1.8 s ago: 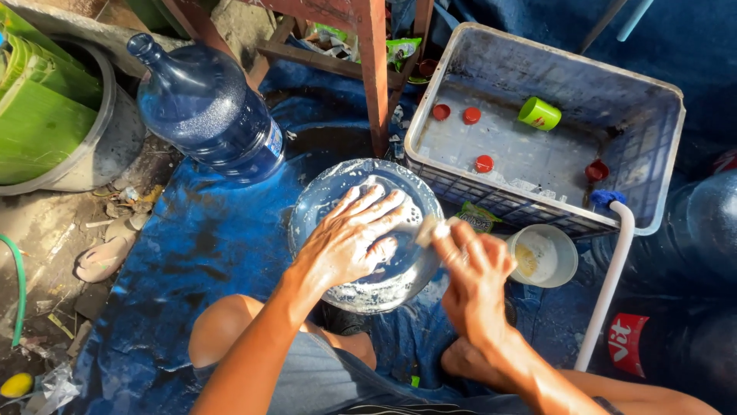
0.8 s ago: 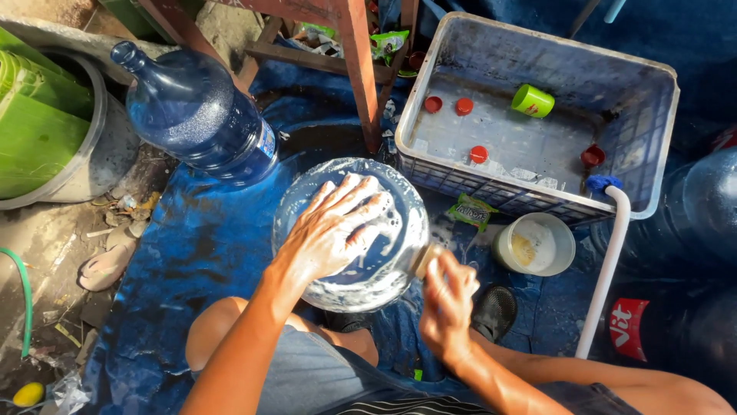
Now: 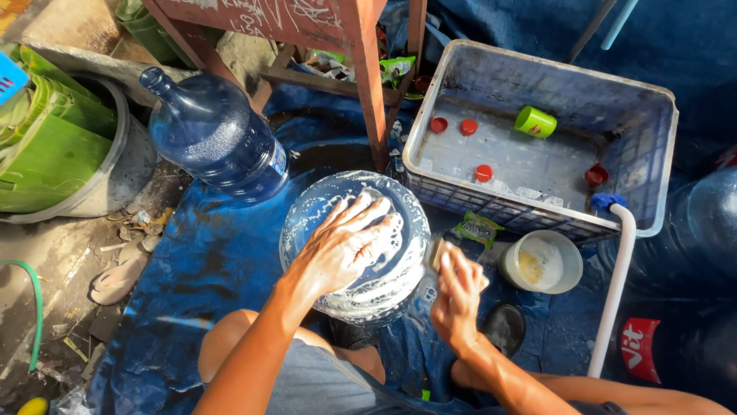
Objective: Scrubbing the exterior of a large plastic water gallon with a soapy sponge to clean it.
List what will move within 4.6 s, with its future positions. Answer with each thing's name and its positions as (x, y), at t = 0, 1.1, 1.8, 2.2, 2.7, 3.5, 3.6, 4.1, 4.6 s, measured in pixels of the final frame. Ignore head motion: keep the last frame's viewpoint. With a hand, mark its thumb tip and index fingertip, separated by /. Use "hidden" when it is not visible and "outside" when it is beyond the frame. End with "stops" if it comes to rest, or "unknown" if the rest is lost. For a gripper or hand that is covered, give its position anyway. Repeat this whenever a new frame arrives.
soapy blue water gallon: (356, 248) (348, 250) (351, 251) (350, 252) (347, 249) (346, 241) (345, 241) (350, 240) (346, 236)
small tan sponge: (440, 255) (472, 287) (500, 288) (525, 260) (534, 253) (387, 269) (395, 270) (406, 226) (417, 272)
left hand: (376, 243)/(395, 218) (368, 257)/(373, 215) (370, 261)/(375, 220) (367, 264)/(375, 223) (364, 261)/(373, 224) (371, 245)/(375, 218) (371, 244)/(375, 219) (367, 246)/(381, 219) (365, 242)/(379, 225)
right hand: (438, 283)/(433, 261) (483, 295)/(479, 273) (514, 295)/(513, 279) (527, 258)/(540, 263) (539, 272)/(538, 256) (421, 292)/(390, 264) (427, 293)/(397, 265) (427, 261)/(409, 231) (417, 292)/(414, 272)

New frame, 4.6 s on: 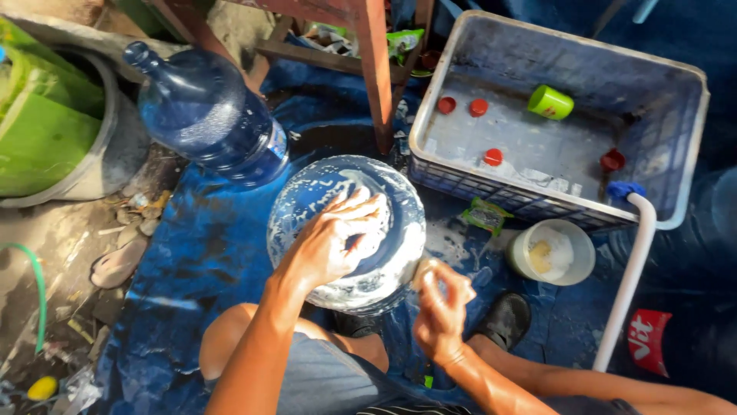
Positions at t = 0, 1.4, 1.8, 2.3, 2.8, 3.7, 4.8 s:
soapy blue water gallon: (347, 234) (342, 222) (340, 232) (351, 237) (351, 244) (346, 248) (335, 257)
small tan sponge: (423, 272) (395, 270) (417, 252) (382, 279) (424, 213) (439, 250) (406, 279)
left hand: (367, 241)/(382, 223) (373, 203)/(380, 193) (373, 221)/(384, 204) (384, 240)/(392, 230) (367, 239)/(372, 223) (359, 248)/(373, 224) (316, 234)/(310, 211)
right hand: (422, 293)/(419, 273) (390, 282)/(386, 274) (412, 276)/(403, 258) (424, 289)/(390, 258) (449, 259)/(410, 217) (436, 280)/(435, 258) (438, 314)/(396, 281)

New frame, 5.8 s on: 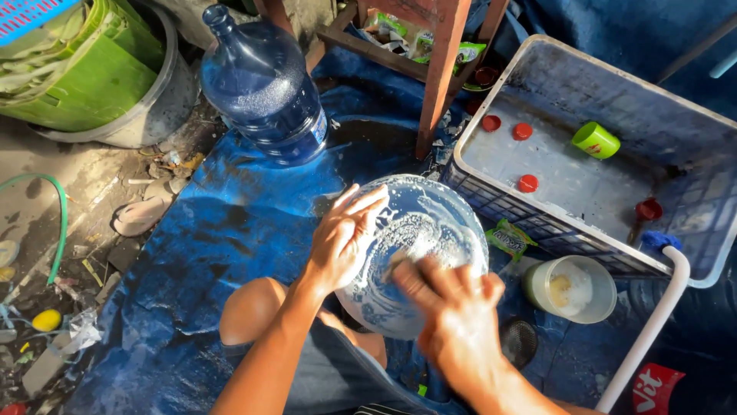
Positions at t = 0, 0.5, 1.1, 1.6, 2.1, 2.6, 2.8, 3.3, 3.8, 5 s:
soapy blue water gallon: (408, 255) (407, 252) (403, 243) (408, 260) (423, 261) (435, 259) (422, 245) (418, 243) (417, 236) (432, 246)
small tan sponge: (403, 263) (382, 211) (401, 257) (409, 243) (508, 230) (534, 259) (470, 296) (497, 288) (463, 286) (472, 275)
left hand: (375, 214)/(388, 202) (362, 209)/(363, 164) (365, 211)/(365, 168) (369, 223)/(386, 177) (389, 238)/(379, 182) (432, 223)/(435, 183) (453, 235)/(451, 186) (448, 221)/(447, 179) (456, 203)/(445, 170) (463, 243)/(482, 207)
right hand: (426, 302)/(400, 252) (408, 267)/(373, 212) (430, 295)/(398, 243) (459, 284)/(414, 234) (516, 251)/(523, 229) (523, 296)/(541, 262) (480, 316)/(484, 294) (483, 308)/(488, 292) (468, 304)/(466, 289) (498, 316)/(481, 270)

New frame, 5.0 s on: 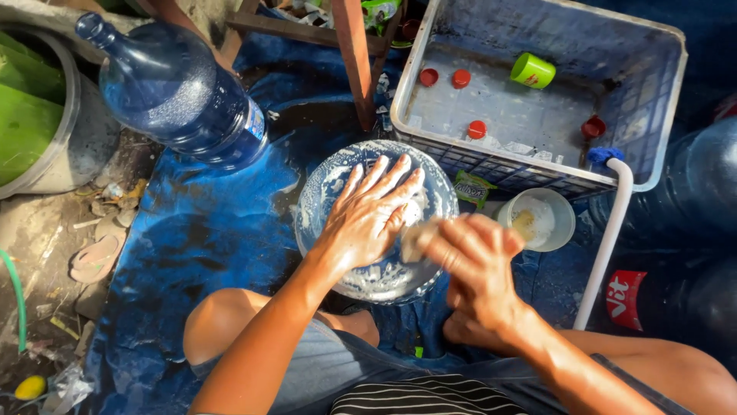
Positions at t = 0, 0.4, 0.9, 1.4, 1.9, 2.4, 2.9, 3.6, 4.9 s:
small tan sponge: (416, 242) (445, 203) (442, 269) (454, 236) (441, 268) (446, 234) (432, 259) (446, 208) (450, 227)
left hand: (406, 212)/(418, 171) (409, 219)/(427, 185) (401, 213)/(419, 178) (406, 209)/(424, 178) (411, 218)/(426, 196) (413, 225)/(428, 213) (419, 236)/(423, 232) (395, 238)/(412, 208) (387, 208)/(404, 176)
right hand: (449, 276)/(421, 235) (469, 253)/(439, 209) (451, 277)/(448, 261) (455, 255)/(456, 237) (442, 279)/(441, 262) (452, 260)/(452, 239) (449, 290)/(431, 252) (451, 262)/(429, 219) (447, 256)/(445, 234)

